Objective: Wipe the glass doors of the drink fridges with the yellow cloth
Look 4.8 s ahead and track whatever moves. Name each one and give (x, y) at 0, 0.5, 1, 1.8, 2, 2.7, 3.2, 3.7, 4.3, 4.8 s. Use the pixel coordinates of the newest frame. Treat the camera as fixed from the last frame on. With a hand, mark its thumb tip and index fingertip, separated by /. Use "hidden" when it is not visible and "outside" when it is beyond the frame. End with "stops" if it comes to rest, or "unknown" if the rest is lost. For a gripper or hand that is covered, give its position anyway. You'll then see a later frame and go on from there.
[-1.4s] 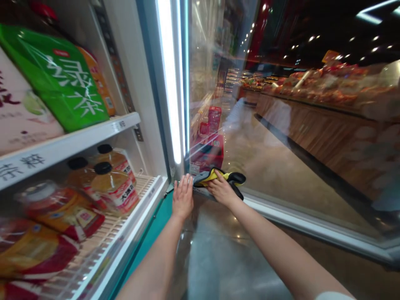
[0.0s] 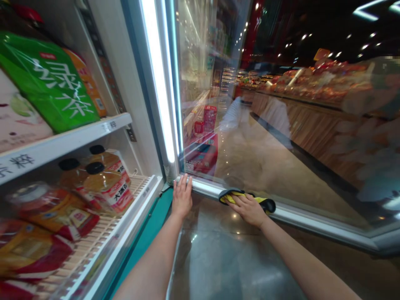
yellow and grey cloth: (246, 200) (205, 187) (255, 202) (355, 237) (341, 231) (245, 198) (262, 205) (319, 222) (344, 231) outside
silver-framed glass fridge door: (278, 100) (272, 101) (263, 94) (293, 109) (292, 110) (278, 104) (273, 99) (283, 103) (284, 104) (286, 89)
left hand: (185, 194)/(190, 176) (180, 191)/(186, 175) (210, 195)/(222, 186) (256, 207)/(278, 204) (254, 209)/(276, 206) (211, 200)/(227, 190) (227, 206)/(244, 198) (255, 211)/(277, 207) (272, 215)/(294, 210) (271, 212)/(296, 210)
right hand: (235, 206)/(225, 202) (190, 193)/(186, 190) (243, 208)/(234, 200) (347, 232)/(333, 221) (334, 227)/(324, 218) (233, 199)/(228, 193) (251, 209)/(242, 200) (309, 222)/(300, 211) (339, 228)/(327, 215) (399, 184)/outside

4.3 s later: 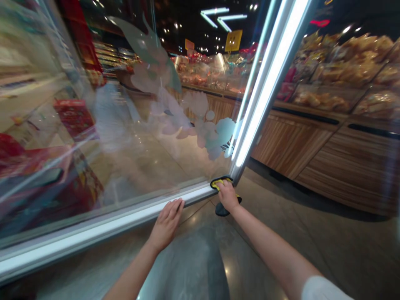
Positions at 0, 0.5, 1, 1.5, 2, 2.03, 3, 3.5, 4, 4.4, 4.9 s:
yellow and grey cloth: (224, 190) (230, 141) (221, 174) (233, 135) (241, 165) (246, 163) (246, 156) (252, 112) (256, 103) (240, 159) (236, 168)
silver-framed glass fridge door: (131, 100) (121, 81) (129, 72) (119, 73) (119, 60) (118, 57) (163, 23) outside outside (187, 14) (216, 57)
left hand: (173, 219)/(184, 203) (171, 217)/(185, 203) (176, 213)/(185, 198) (181, 215)/(186, 198) (179, 214)/(184, 196) (178, 214)/(184, 196) (231, 161)/(242, 145) (235, 136)/(243, 120) (236, 131)/(247, 118) (242, 146)/(251, 139) (244, 151)/(252, 145)
right hand: (221, 190)/(214, 185) (227, 148)/(229, 133) (219, 171)/(220, 160) (228, 138)/(228, 126) (239, 171)/(235, 160) (242, 169)/(239, 159) (242, 150)/(238, 143) (244, 117)/(238, 107) (254, 102)/(250, 99) (236, 157)/(232, 155) (234, 164)/(229, 159)

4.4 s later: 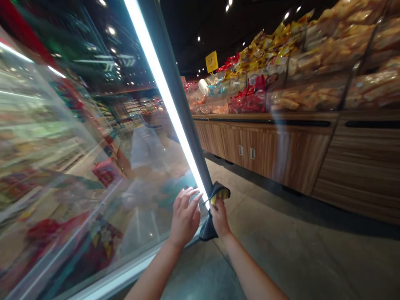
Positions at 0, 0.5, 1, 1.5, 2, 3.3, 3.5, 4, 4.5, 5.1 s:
yellow and grey cloth: (216, 202) (221, 206) (222, 206) (208, 167) (190, 133) (129, 4) outside hidden hidden hidden
silver-framed glass fridge door: (88, 146) (119, 153) (110, 142) (2, 93) outside outside hidden hidden hidden hidden
left hand: (194, 206)/(203, 194) (200, 208)/(210, 198) (201, 205)/(212, 196) (182, 186)/(198, 166) (130, 171)/(143, 142) unknown
right hand: (210, 202)/(209, 198) (217, 203)/(214, 196) (220, 194)/(212, 192) (202, 156)/(196, 151) (180, 116)/(178, 117) outside/(129, 3) outside unknown

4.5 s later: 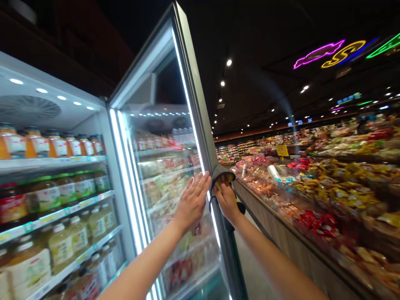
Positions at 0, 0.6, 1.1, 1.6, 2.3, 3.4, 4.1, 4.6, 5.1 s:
yellow and grey cloth: (223, 183) (169, 119) (62, 86) outside outside hidden outside outside outside
silver-framed glass fridge door: (169, 196) (150, 193) (118, 223) (46, 288) outside outside stops
left hand: (203, 197)/(211, 179) (147, 181)/(143, 151) (19, 211)/(3, 161) unknown
right hand: (216, 188)/(210, 184) (151, 116)/(152, 102) (26, 92)/(32, 74) outside outside unknown

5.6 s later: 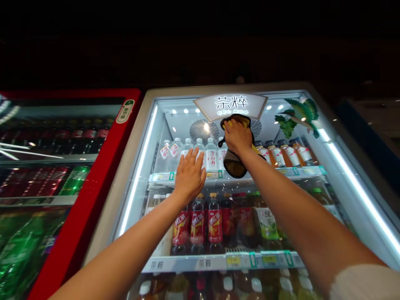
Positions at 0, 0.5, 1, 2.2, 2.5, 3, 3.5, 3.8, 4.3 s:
yellow and grey cloth: (236, 143) (260, 143) (282, 150) (342, 151) (318, 135) (290, 144) (267, 141) (280, 149) (263, 160)
left hand: (203, 168)/(203, 153) (215, 164)/(215, 150) (229, 168)/(229, 155) (301, 165)/(298, 150) (302, 167)/(298, 152) (269, 172)/(265, 156) (244, 178)/(241, 161) (234, 169)/(230, 153) (218, 171)/(213, 154)
right hand: (221, 132)/(220, 124) (248, 130)/(249, 121) (269, 132)/(270, 123) (329, 135)/(323, 125) (306, 125)/(299, 117) (282, 131)/(276, 123) (257, 129)/(253, 121) (261, 141)/(252, 137) (242, 151)/(233, 148)

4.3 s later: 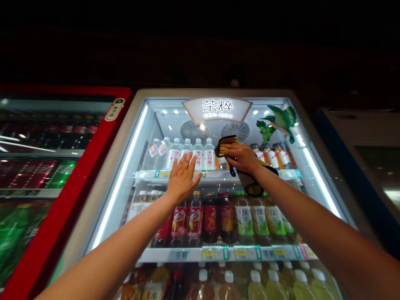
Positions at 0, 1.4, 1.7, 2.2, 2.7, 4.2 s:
yellow and grey cloth: (242, 163) (160, 156) (159, 160) (144, 156) (158, 161) (219, 172)
left hand: (200, 173)/(197, 156) (128, 196)/(130, 177) (121, 201)/(119, 180) (119, 206)/(116, 183) (116, 203)/(115, 181) (181, 183)/(180, 165)
right hand: (224, 154)/(216, 151) (149, 147)/(147, 138) (142, 150)/(137, 147) (122, 150)/(119, 147) (141, 155)/(142, 145) (209, 154)/(207, 143)

